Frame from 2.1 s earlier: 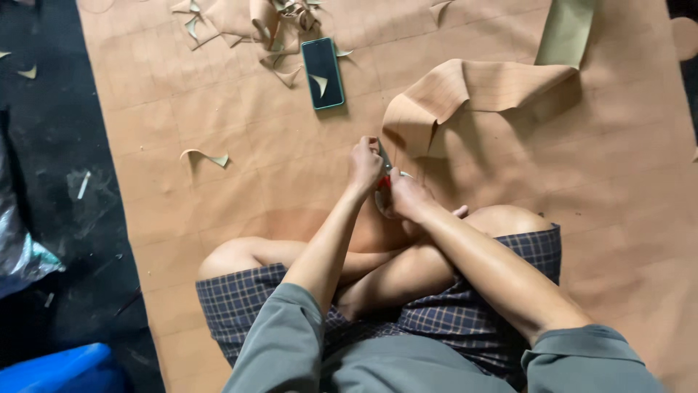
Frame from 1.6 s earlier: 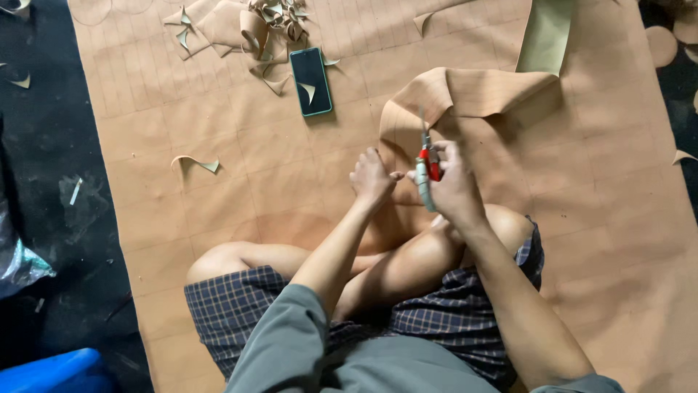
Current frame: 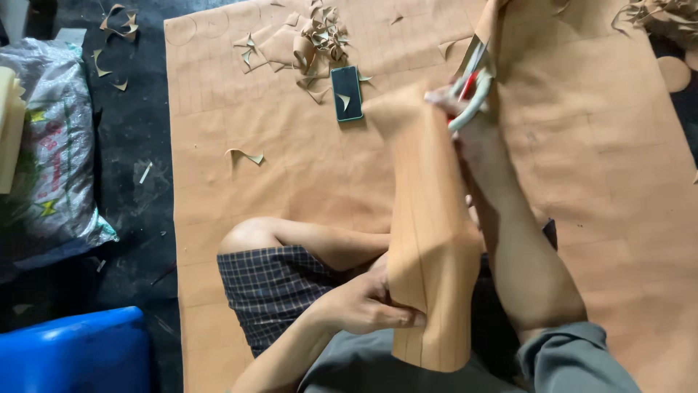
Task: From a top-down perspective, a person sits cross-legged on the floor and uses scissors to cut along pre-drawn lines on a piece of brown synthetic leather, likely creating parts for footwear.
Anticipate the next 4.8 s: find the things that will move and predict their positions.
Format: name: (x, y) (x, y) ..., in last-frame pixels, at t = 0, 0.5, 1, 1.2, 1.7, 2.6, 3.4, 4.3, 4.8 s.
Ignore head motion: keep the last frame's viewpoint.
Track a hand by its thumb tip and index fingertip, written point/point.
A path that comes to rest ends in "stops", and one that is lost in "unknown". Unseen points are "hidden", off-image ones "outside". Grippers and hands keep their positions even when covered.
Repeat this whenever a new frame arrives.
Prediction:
red-handled scissors with white wrapping: (470, 83) (505, 100) (446, 238) (441, 247) (435, 247) (440, 259) stops
long lined strip of tan synthetic leather: (428, 207) (368, 95) (370, 105) (371, 110) (371, 110) (372, 106) (380, 111) (388, 114) (386, 97)
left hand: (418, 323)/(426, 292) (398, 191)/(385, 155) (395, 181)/(391, 160) (401, 188)/(399, 169) (398, 192)/(397, 172) (401, 201)/(400, 181) (412, 215)/(409, 201) (408, 207)/(403, 192) (405, 206)/(410, 181)
right hand: (430, 95)/(449, 77) (477, 97)/(488, 86) (434, 244)/(425, 230) (424, 250)/(420, 237) (416, 256)/(418, 242) (420, 264)/(429, 257) (420, 267)/(427, 253) (423, 274)/(441, 269) (428, 277)/(425, 265)

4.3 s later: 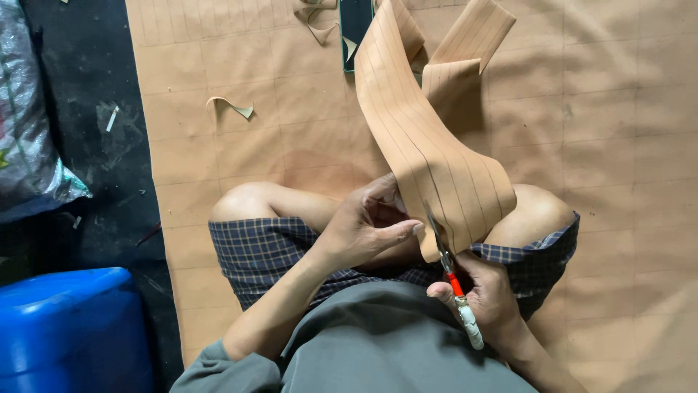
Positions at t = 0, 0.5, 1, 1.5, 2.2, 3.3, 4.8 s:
long lined strip of tan synthetic leather: (420, 142) (417, 118) (421, 129) (423, 140) (432, 140) (434, 134) (449, 134)
left hand: (424, 224)/(419, 204) (420, 221)/(426, 192) (421, 232)/(429, 204) (429, 241)/(427, 221) (432, 229)/(421, 221) (437, 236)/(433, 219) (445, 234)/(435, 218)
right hand: (433, 292)/(449, 280) (439, 298)/(433, 274) (440, 289)/(440, 280) (432, 285)/(447, 275) (433, 293)/(451, 277) (437, 295)/(452, 277) (437, 290)/(459, 276)

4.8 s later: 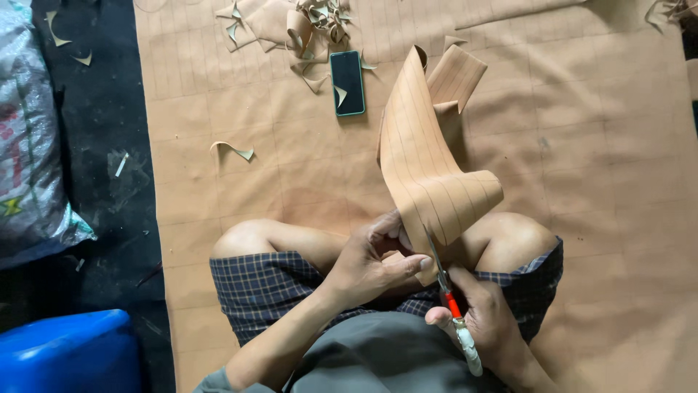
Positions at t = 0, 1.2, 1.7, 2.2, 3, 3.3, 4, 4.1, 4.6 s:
red-handled scissors with white wrapping: (449, 298) (460, 306) (461, 308) (453, 315) stops
long lined strip of tan synthetic leather: (428, 169) (432, 180) (436, 186) (424, 177) (430, 189) (424, 185) (434, 196) (436, 196) (430, 189)
left hand: (430, 258)/(421, 245) (438, 266)/(419, 256) (436, 276)/(421, 264) (420, 253)/(407, 243) (427, 275)/(419, 266) (416, 256)/(412, 237) (428, 280)/(422, 271) (430, 283)/(422, 272) (423, 264)/(411, 258)
right hand: (429, 315)/(451, 302) (439, 317)/(454, 303) (442, 320)/(444, 301) (436, 339)/(451, 317) (436, 333)/(437, 308) (433, 336)/(432, 301) (435, 335)/(436, 305) (435, 333)/(431, 299) (433, 339)/(436, 308)

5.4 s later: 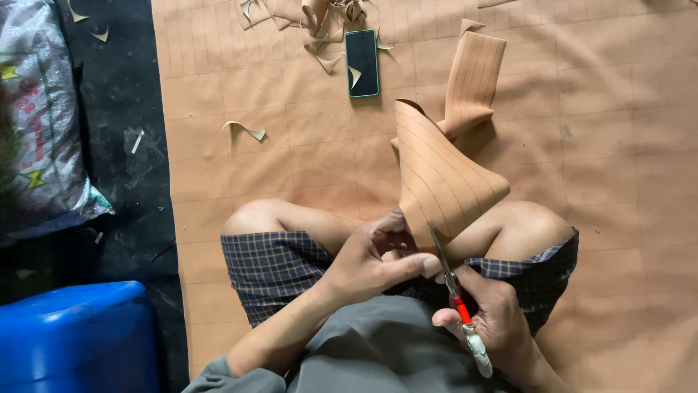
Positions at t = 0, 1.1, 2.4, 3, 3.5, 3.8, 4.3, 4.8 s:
red-handled scissors with white wrapping: (458, 302) (458, 304) (454, 296) (457, 301) (460, 293) (463, 299) (475, 290) (448, 285)
long lined strip of tan synthetic leather: (445, 177) (444, 175) (450, 184) (454, 190) (461, 190) (460, 193) (494, 107) (451, 173)
left hand: (432, 256)/(427, 245) (427, 249)/(425, 224) (428, 242)/(419, 233) (433, 251)/(426, 237) (439, 252)/(437, 215) (437, 252)/(438, 225) (450, 229)/(445, 173) (430, 252)/(430, 192)
right hand: (438, 320)/(438, 284) (436, 322)/(441, 291) (435, 322)/(434, 276) (435, 316)/(436, 282) (439, 315)/(444, 286) (442, 314)/(442, 281) (445, 313)/(444, 260) (427, 300)/(440, 284)

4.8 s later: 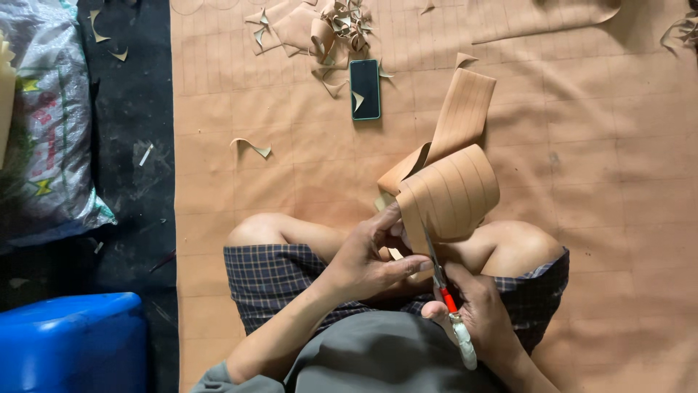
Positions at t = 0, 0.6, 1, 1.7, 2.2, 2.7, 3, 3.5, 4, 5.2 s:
red-handled scissors with white wrapping: (446, 295) (452, 302) (452, 305) (456, 305) stops
long lined strip of tan synthetic leather: (449, 188) (444, 196) (447, 198) (450, 203) (456, 208) (457, 211) (460, 211) (458, 200) (455, 203) (462, 207)
left hand: (429, 261)/(429, 205) (437, 281)/(434, 246) (432, 259)/(430, 238) (438, 274)/(429, 260) (438, 266)/(437, 235) (441, 276)/(429, 256) (434, 260)/(437, 224) (443, 277)/(439, 216) (433, 256)/(435, 223) (439, 261)/(443, 237)
right hand: (426, 308)/(438, 295) (433, 315)/(442, 298) (431, 321)/(444, 302) (436, 317)/(443, 300) (435, 317)/(443, 296) (436, 319)/(447, 300) (435, 322)/(457, 309) (438, 320)/(443, 293) (438, 321)/(451, 303) (439, 319)/(448, 297)

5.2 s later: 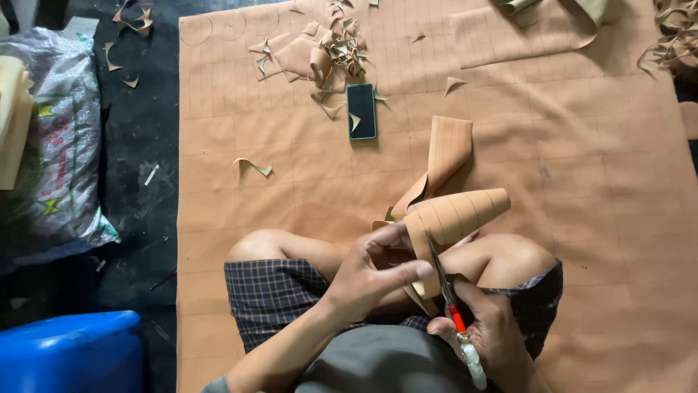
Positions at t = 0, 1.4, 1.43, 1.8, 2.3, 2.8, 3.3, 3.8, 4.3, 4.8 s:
left hand: (430, 267)/(434, 245) (429, 259)/(427, 230) (430, 261)/(427, 228) (434, 274)/(429, 217) (436, 276)/(438, 240) (435, 276)/(424, 213) (437, 285)/(426, 217) (431, 267)/(427, 225) (435, 281)/(430, 234) (429, 263)/(425, 237)
right hand: (433, 325)/(443, 306) (433, 328)/(446, 311) (434, 329)/(447, 313) (436, 324)/(436, 303) (439, 326)/(447, 306) (438, 328)/(441, 307) (438, 324)/(445, 306) (436, 330)/(449, 317) (437, 327)/(442, 308) (434, 331)/(452, 319)

